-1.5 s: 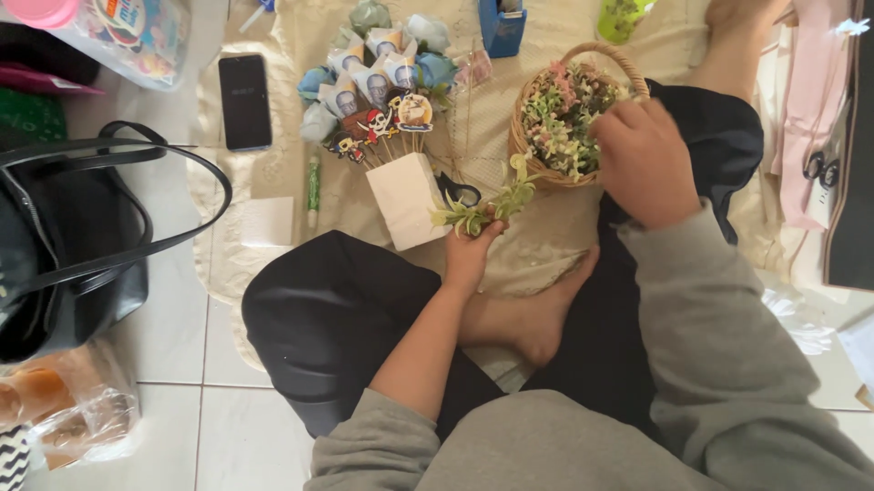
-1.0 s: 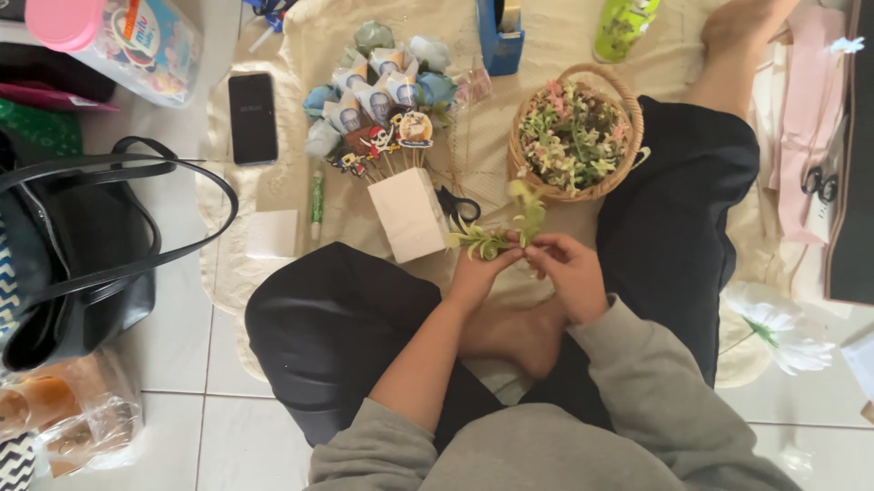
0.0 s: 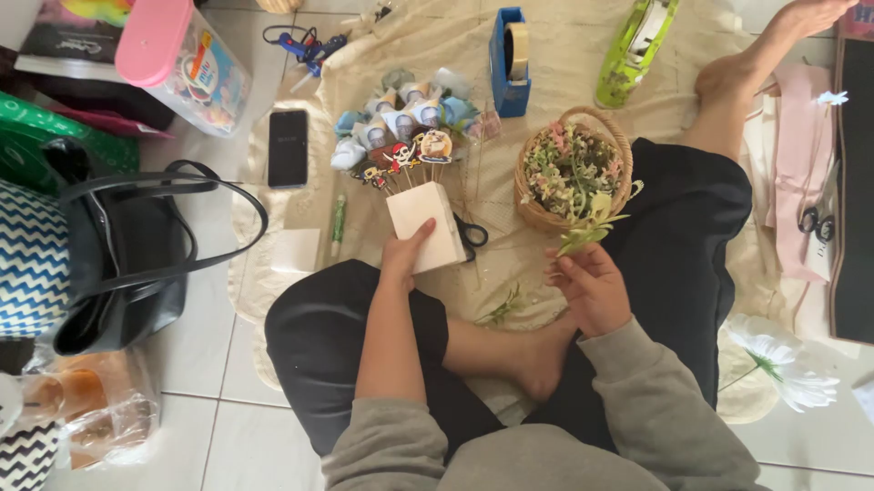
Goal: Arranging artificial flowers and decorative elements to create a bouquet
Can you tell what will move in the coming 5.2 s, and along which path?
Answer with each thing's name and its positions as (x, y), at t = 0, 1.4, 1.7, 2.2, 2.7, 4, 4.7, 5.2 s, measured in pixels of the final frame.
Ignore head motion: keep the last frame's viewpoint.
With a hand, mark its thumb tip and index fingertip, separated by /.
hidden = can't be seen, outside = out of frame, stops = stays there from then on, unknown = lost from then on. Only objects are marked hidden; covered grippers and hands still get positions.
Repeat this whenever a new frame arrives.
bouquet of blue roses and banknotes on a foam block: (410, 164) (561, 231) (519, 203) (523, 205) (524, 201) (507, 195) (509, 193) (515, 196)
green leafy sprig with curled tip: (590, 226) (789, 178) (734, 200) (696, 181) (691, 172) (698, 159) (686, 207) (688, 194)
left hand: (442, 219)/(412, 229) (534, 339)/(496, 273) (531, 327)/(487, 265) (538, 330)/(496, 271) (535, 324)/(490, 265) (528, 320)/(482, 267) stops
right hand: (566, 261)/(573, 251) (703, 216)/(716, 220) (667, 218)/(675, 222) (628, 231)/(639, 197) (630, 215)/(648, 205) (642, 193)/(665, 198) (784, 197)/(722, 209) (746, 204)/(725, 208)

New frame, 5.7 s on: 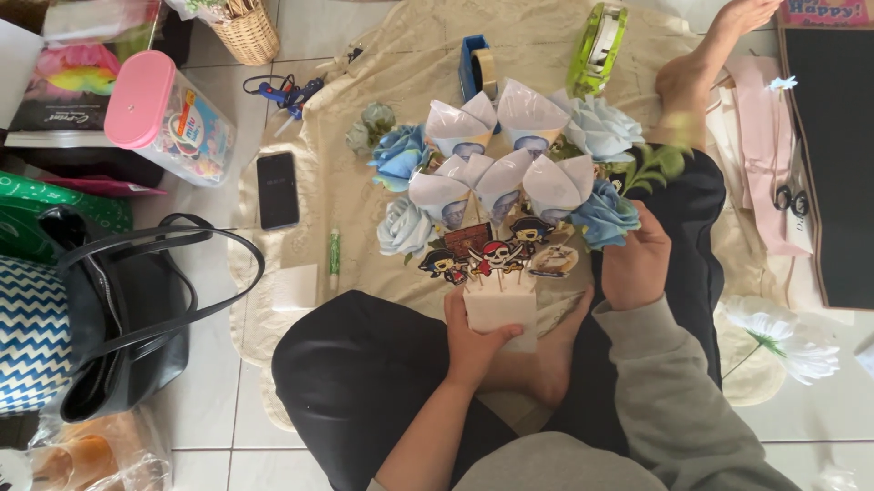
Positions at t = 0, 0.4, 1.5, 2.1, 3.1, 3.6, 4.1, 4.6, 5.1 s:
green leafy sprig with curled tip: (655, 161) (662, 166) (642, 164) (656, 170) (640, 149) (634, 148) (658, 155) (687, 168) (671, 158)
right hand: (612, 216)/(610, 215) (587, 217)/(596, 205) (562, 222)/(564, 213) (598, 219)/(604, 204) (593, 218)/(603, 211) (588, 219)/(598, 209) (630, 204)/(631, 202) (656, 199)/(666, 188) (618, 193)/(619, 175)

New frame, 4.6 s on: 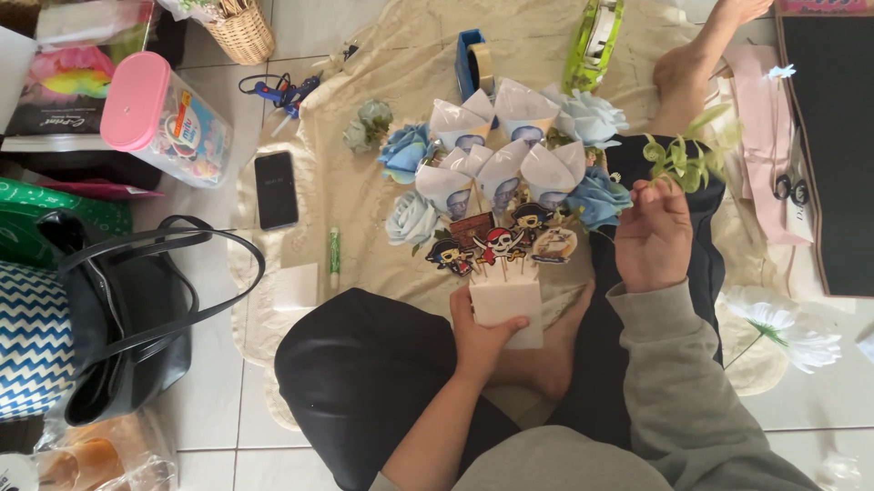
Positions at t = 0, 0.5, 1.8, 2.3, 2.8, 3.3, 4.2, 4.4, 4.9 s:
bouquet of blue roses and banknotes on a foam block: (503, 207) (499, 209) (516, 217) (508, 209) (437, 201) (468, 198) (472, 195) (467, 198) (465, 203)
green leafy sprig with curled tip: (683, 158) (666, 149) (669, 157) (676, 150) (665, 160) (542, 305) (527, 293) (531, 304) (522, 311)
left hand: (531, 325)/(481, 285) (532, 325)/(482, 286) (544, 333)/(494, 286) (540, 328)/(487, 285) (504, 305)/(450, 279) (508, 304)/(457, 278) (487, 302)/(503, 260) (524, 306)/(524, 253) (500, 303)/(509, 243)
right hand: (652, 190)/(662, 179) (614, 185)/(615, 167) (650, 196)/(635, 186) (640, 179)/(634, 178) (627, 187)/(632, 182) (525, 305)/(515, 288) (510, 301)/(511, 278) (510, 306)/(503, 288) (507, 320)/(502, 301)

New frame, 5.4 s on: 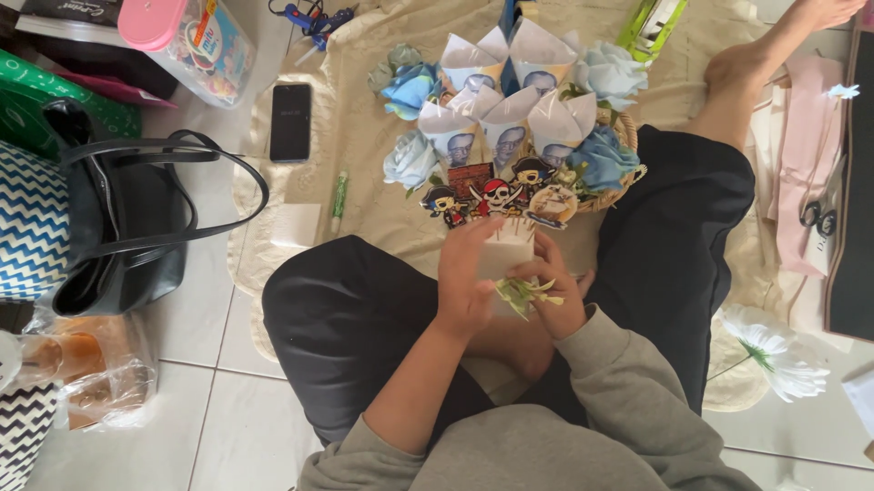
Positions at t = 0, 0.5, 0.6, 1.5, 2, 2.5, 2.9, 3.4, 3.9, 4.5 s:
bouquet of blue roses and banknotes on a foam block: (503, 166) (551, 150) (558, 149) (553, 151) (527, 165) (523, 165) (516, 171) stops
green leafy sprig with curled tip: (527, 293) (542, 272) (543, 267) (472, 236) (306, 143) (360, 131) (361, 135) (361, 130) (351, 113) (357, 116)
left hand: (482, 290)/(501, 227) (558, 293)/(495, 268) (559, 290)/(501, 267) (495, 253)/(480, 252) (356, 171)/(345, 168) (393, 171)/(386, 162) (385, 169)/(396, 167) (393, 171)/(392, 165) (383, 160)/(374, 151) (392, 166)/(386, 154)
right hand: (509, 293)/(508, 277) (522, 272)/(536, 248) (525, 268)/(555, 228) (516, 273)/(520, 261) (515, 285)/(516, 280) (521, 293)/(525, 291) (515, 297)/(518, 294) stops

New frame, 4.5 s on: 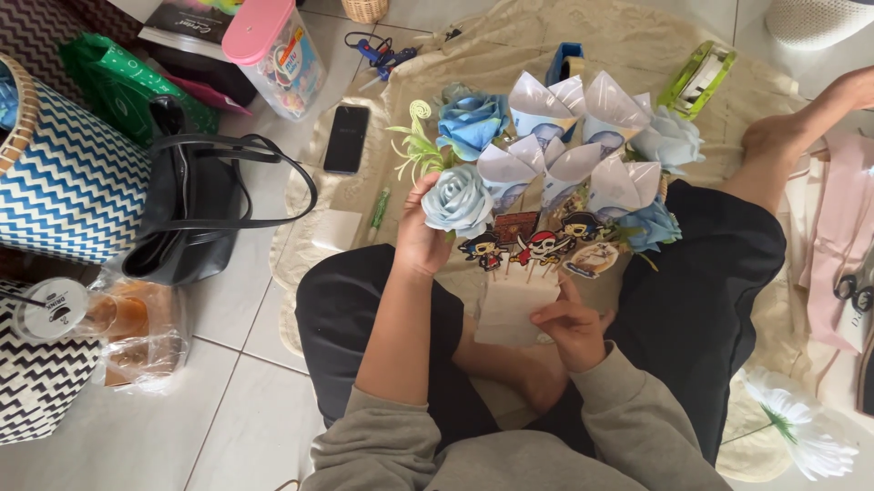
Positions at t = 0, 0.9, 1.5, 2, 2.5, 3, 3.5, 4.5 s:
bouquet of blue roses and banknotes on a foam block: (553, 207) (559, 206) (570, 195) (507, 169) (442, 166) (425, 175) stops
green leafy sprig with curled tip: (418, 140) (417, 134) (371, 166) (368, 184) (371, 192) (387, 186) (408, 196) (446, 216)
black-handled scissors: (486, 240) (486, 240) (486, 240) (489, 239) (491, 237) (493, 236) (522, 233) (502, 258)
left hand: (441, 188)/(437, 177) (441, 185)/(434, 173) (400, 186)/(393, 187) (399, 195)/(391, 199) (398, 188)/(395, 189) (413, 181)/(416, 177) (440, 191)/(435, 190) (479, 209)/(476, 218)
right hand: (534, 325)/(537, 323) (538, 321)/(542, 322) (551, 312)/(554, 310) (518, 270)/(516, 263) (479, 250)/(476, 241) (506, 252)/(522, 247) (531, 273)/(544, 267) (521, 314)/(518, 318)

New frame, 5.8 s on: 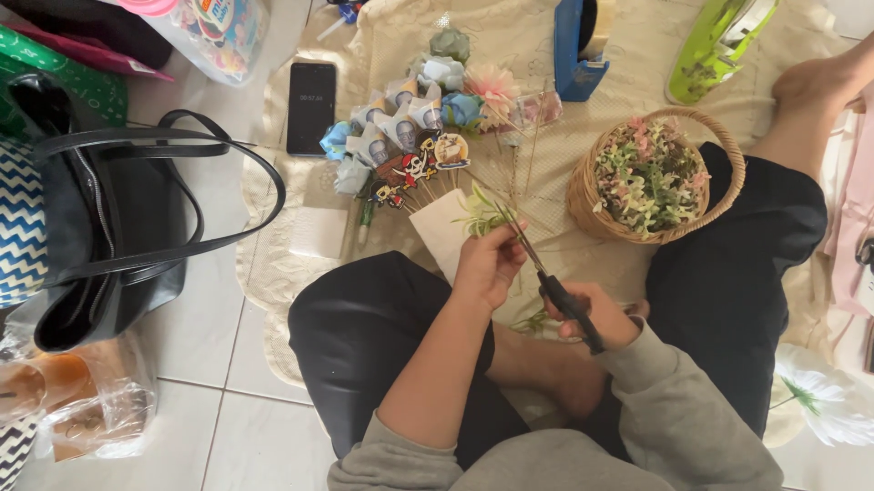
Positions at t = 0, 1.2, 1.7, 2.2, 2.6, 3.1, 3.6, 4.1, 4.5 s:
green leafy sprig with curled tip: (483, 213) (413, 197) (465, 200) (529, 219) (528, 216) (529, 208) (440, 176) (421, 182) (426, 176)
black-handled scissors: (550, 284) (584, 251) (584, 217) stops
small white daisy on a thin stick: (515, 184) (515, 184) (515, 184) (515, 184) (515, 184) (515, 184) (524, 190) (609, 149) (581, 150)
left hand: (522, 221)/(513, 231) (461, 188)/(447, 190) (505, 208)/(488, 201) (566, 248)/(552, 243) (563, 246)/(550, 243) (548, 241)/(540, 238) (478, 200)/(474, 199) (467, 189)/(458, 187) (475, 189)/(465, 184)
right hand: (552, 337)/(550, 318) (578, 272)/(591, 267) (560, 264)/(565, 253) (557, 261)/(560, 256) (569, 253)/(558, 254) (556, 251)/(554, 246) (515, 271)/(520, 256) (550, 248)/(547, 239) (551, 250)/(549, 240)

